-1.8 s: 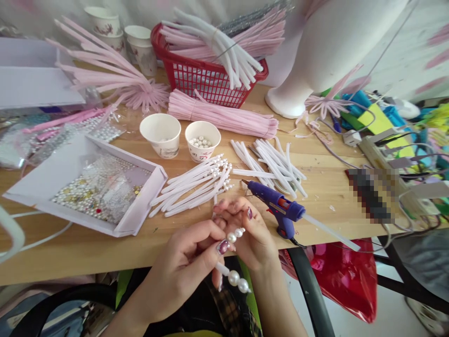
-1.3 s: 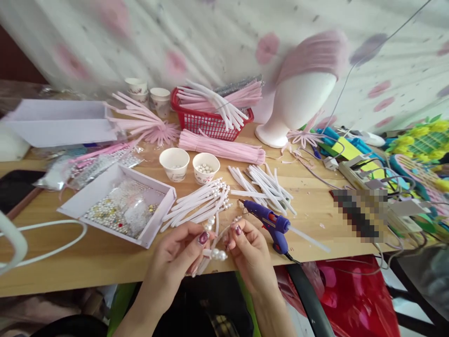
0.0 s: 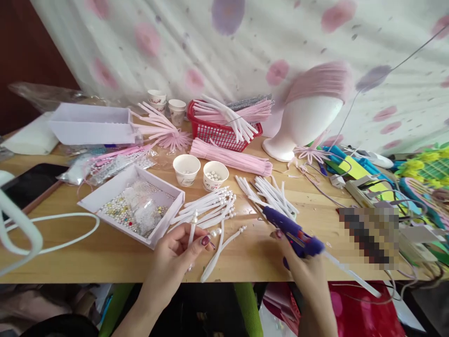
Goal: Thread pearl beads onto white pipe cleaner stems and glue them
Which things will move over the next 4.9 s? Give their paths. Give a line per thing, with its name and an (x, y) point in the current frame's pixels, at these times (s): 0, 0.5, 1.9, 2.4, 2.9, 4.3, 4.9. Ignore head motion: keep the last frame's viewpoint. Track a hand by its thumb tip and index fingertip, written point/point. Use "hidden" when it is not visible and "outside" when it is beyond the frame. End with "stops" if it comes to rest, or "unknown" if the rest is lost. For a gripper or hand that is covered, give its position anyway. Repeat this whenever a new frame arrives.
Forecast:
blue hot glue gun: (293, 234) hidden (298, 266) (268, 257) (263, 257) (262, 260) (318, 261)
folded white pipe cleaner with pearl tips: (193, 238) (197, 235) (189, 234) (180, 243) (181, 250) (179, 250) (172, 247)
left hand: (214, 232)/(207, 240) (216, 236)/(210, 239) (208, 233)/(202, 242) (197, 243)/(195, 251) (195, 248)/(196, 254) (196, 246)/(196, 256) (189, 245)/(186, 252)

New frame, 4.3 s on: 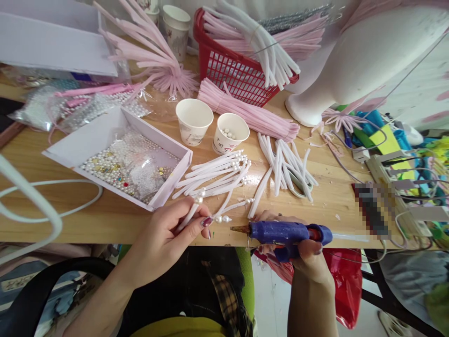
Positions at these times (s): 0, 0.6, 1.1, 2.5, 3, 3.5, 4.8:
blue hot glue gun: (286, 236) (357, 244) (349, 202) stops
folded white pipe cleaner with pearl tips: (188, 218) (181, 215) (198, 213) (254, 220) (256, 217) (267, 220) (257, 219)
left hand: (208, 215)/(207, 225) (201, 215)/(197, 221) (223, 203)/(217, 212) (169, 162)/(174, 174) (175, 152)/(164, 173) (227, 178)/(216, 214) (230, 190)/(219, 196)
right hand: (304, 237)/(261, 248) (443, 277)/(318, 246) (358, 225)/(368, 236) (246, 209)/(237, 210) (247, 208)/(239, 216) (249, 215)/(246, 227) (230, 212)/(234, 222)

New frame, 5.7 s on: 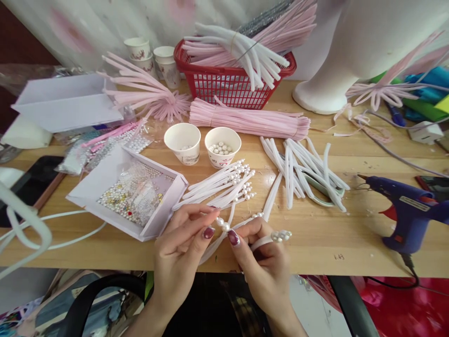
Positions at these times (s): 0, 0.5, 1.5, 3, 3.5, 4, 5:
folded white pipe cleaner with pearl tips: (254, 244) (251, 239) (252, 243) (255, 249) (289, 306) (296, 319) (211, 206)
left hand: (212, 226)/(218, 213) (228, 223)/(233, 219) (224, 219)/(229, 224) (188, 251)/(205, 261) unknown
right hand: (230, 232)/(233, 246) (235, 229)/(231, 237) (240, 228)/(235, 233) (239, 233)/(235, 233) (271, 310)/(253, 276) (262, 309)/(248, 283) (227, 191)/(234, 185)

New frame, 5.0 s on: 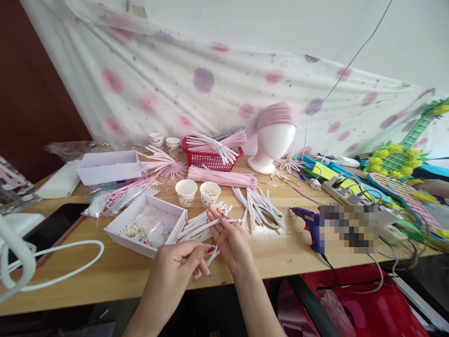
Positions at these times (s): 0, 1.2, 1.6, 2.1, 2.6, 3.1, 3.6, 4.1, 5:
folded white pipe cleaner: hidden (252, 214) (246, 234) (260, 250) (258, 254) (258, 256) (255, 256) (238, 248) (236, 243)
large pearl bead: hidden hidden hidden hidden hidden hidden (241, 223) (213, 220) (218, 223)
left hand: (207, 243)/(209, 263) (228, 247)/(239, 244) (253, 224)/(249, 225) (236, 224)/(239, 225) (223, 196)/(220, 191) (226, 192)/(223, 188) (248, 224)/(243, 224) (215, 215)/(216, 220) (220, 220)/(219, 221)
right hand: (216, 214)/(219, 213) (255, 223)/(258, 232) (250, 244)/(252, 258) (261, 217)/(250, 229) (253, 222)/(241, 237) (252, 224)/(241, 238) (248, 232)/(240, 243) (227, 229)/(219, 248) (227, 230)/(218, 251)

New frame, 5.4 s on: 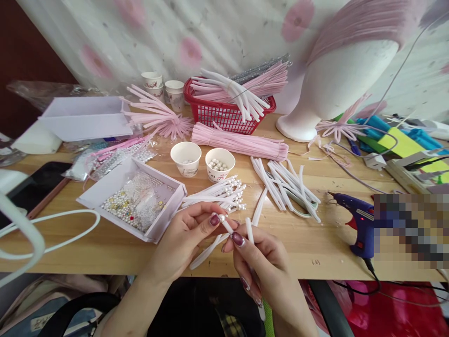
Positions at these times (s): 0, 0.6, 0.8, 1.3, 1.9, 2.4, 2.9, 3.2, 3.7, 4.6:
folded white pipe cleaner: (248, 253) (240, 248) (235, 250) (219, 251) (217, 254) (219, 256) (247, 240) (246, 245) (249, 251) (244, 258)
large pearl bead: (222, 218) (221, 221) (223, 225) (206, 240) (204, 244) (206, 245) hidden hidden hidden hidden
large pearl bead: hidden hidden (201, 207) (204, 222) (212, 233) (215, 236) hidden hidden hidden hidden
left hand: (225, 216)/(223, 214) (221, 218)/(224, 214) (205, 203)/(208, 205) (205, 214)/(212, 220) (209, 226)/(220, 230) (213, 230)/(226, 232) (166, 146)/(182, 148) (207, 164)/(206, 156) (206, 164)/(204, 158) (219, 215)/(207, 209)
right hand: (234, 231)/(220, 253) (230, 225)/(223, 243) (233, 230)/(223, 249) (214, 232)/(207, 253) (215, 234)/(216, 261) (217, 238)/(214, 264) (251, 219)/(237, 231) (249, 221)/(235, 230) (251, 223)/(234, 232) (236, 235)/(225, 252)

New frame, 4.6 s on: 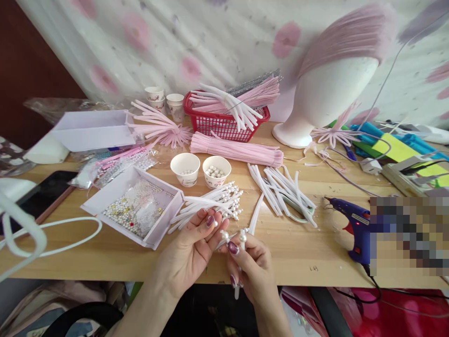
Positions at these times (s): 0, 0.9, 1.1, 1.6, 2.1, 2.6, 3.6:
folded white pipe cleaner: (239, 262) (237, 259) (237, 260) (234, 263) (213, 255) (213, 259) (213, 253)
small pearl bead: (215, 223) (215, 231) (216, 232) (211, 237) (195, 246) (196, 251) hidden
small pearl bead: hidden hidden hidden hidden (209, 222) (214, 231) (221, 233)
left hand: (216, 221)/(203, 214) (219, 234)/(201, 221) (219, 236)/(199, 226) (214, 236)/(199, 228) (215, 216)/(215, 218) (219, 224)/(221, 225) (222, 231)/(226, 228)
right hand: (230, 240)/(221, 257) (222, 241)/(213, 260) (222, 241)/(213, 260) (219, 243)/(206, 262) (213, 242)/(201, 270) (214, 242)/(197, 271) (211, 243)/(201, 283)

